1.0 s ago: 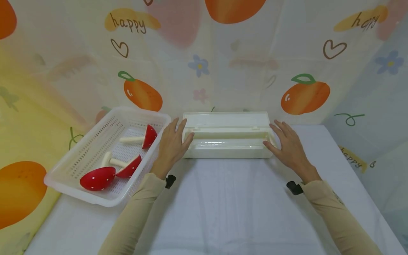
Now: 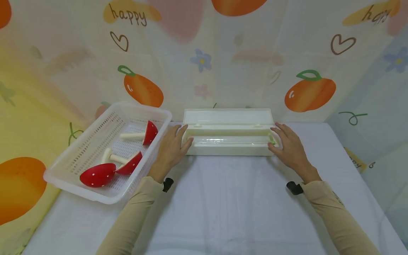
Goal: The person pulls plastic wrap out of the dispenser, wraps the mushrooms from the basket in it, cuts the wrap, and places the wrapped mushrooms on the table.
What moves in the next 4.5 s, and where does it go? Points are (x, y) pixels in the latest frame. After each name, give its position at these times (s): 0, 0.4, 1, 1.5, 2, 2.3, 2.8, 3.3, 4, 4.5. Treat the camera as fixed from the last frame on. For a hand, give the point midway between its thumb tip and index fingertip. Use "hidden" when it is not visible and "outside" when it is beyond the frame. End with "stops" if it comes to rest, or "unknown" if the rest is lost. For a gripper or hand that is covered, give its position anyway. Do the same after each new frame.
left hand: (186, 132) (190, 136) (192, 143) (191, 142) (190, 138) (190, 136) (189, 137) (190, 139) (188, 136) (186, 136)
right hand: (267, 136) (265, 139) (258, 145) (258, 142) (261, 139) (262, 139) (264, 137) (265, 136) (271, 136) (275, 136)

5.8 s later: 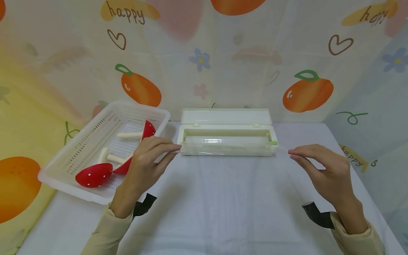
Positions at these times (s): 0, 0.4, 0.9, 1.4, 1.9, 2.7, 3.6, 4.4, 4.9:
clear plastic wrap sheet: (231, 145) (232, 155) (233, 166) (232, 175) (229, 182) (227, 186) stops
left hand: (176, 150) (175, 163) (175, 184) (174, 202) (178, 214) (181, 225) (173, 214) (145, 172) (135, 164)
right hand: (288, 156) (291, 172) (293, 190) (289, 208) (275, 217) (263, 227) (263, 224) stops

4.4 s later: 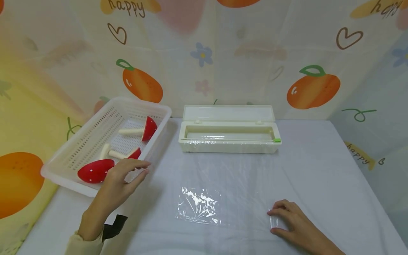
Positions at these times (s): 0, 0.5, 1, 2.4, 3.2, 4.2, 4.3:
red-capped toy mushroom: (128, 157) (128, 157) (128, 159) (142, 144) (187, 153) (226, 168) (227, 168)
clear plastic wrap sheet: (226, 186) (226, 185) (226, 185) (226, 186) (227, 185) (243, 188) (243, 188)
left hand: (146, 169) (136, 161) (131, 159) (134, 149) (180, 164) (225, 180) (228, 180)

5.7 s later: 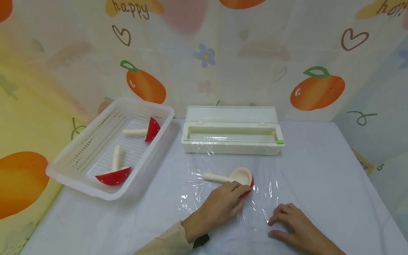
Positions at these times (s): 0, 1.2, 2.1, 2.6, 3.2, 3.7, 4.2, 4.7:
red-capped toy mushroom: (238, 178) (235, 181) (235, 181) (236, 174) (237, 171) stops
clear plastic wrap sheet: (255, 189) (232, 185) (235, 173) (235, 169) (235, 167) stops
left hand: (243, 193) (196, 207) (195, 181) (198, 168) (205, 158) (206, 156) (214, 166) (212, 168)
right hand: (264, 230) (266, 218) (273, 196) (271, 174) (264, 160) (250, 160) (246, 164) (243, 169)

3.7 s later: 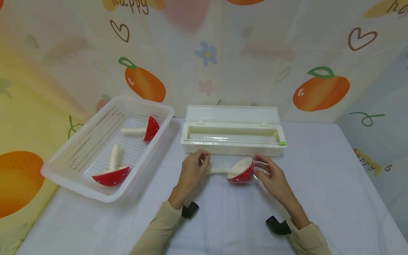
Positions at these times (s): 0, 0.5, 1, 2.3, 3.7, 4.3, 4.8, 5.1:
red-capped toy mushroom: (238, 171) (238, 170) (238, 171) (246, 168) (249, 153) (246, 168) (239, 171) (238, 168)
clear plastic wrap sheet: (235, 167) (235, 167) (235, 167) (237, 166) (233, 154) (233, 165) stops
left hand: (206, 157) (214, 167) (212, 170) (218, 170) (215, 159) (215, 173) (212, 175) (211, 171)
right hand: (251, 162) (248, 166) (244, 171) (244, 166) (248, 155) (245, 169) (241, 171) (245, 171)

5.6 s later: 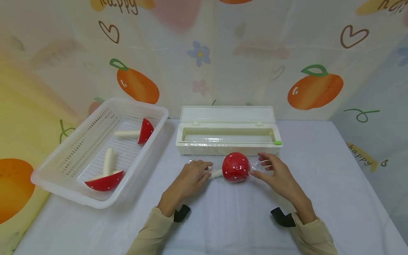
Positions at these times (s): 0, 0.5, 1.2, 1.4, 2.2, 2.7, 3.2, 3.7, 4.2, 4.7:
clear plastic wrap sheet: (228, 166) (253, 167) stops
green slide cutter: (278, 143) (278, 143) (278, 143) (278, 143) (278, 143) (280, 143) (274, 143) (258, 143) (248, 143) (230, 142)
left hand: (208, 170) (215, 159) (234, 144) (244, 143) (270, 139) (276, 142) (267, 143) (253, 143) (243, 143) (226, 143)
right hand: (250, 163) (268, 147) (268, 141) stops

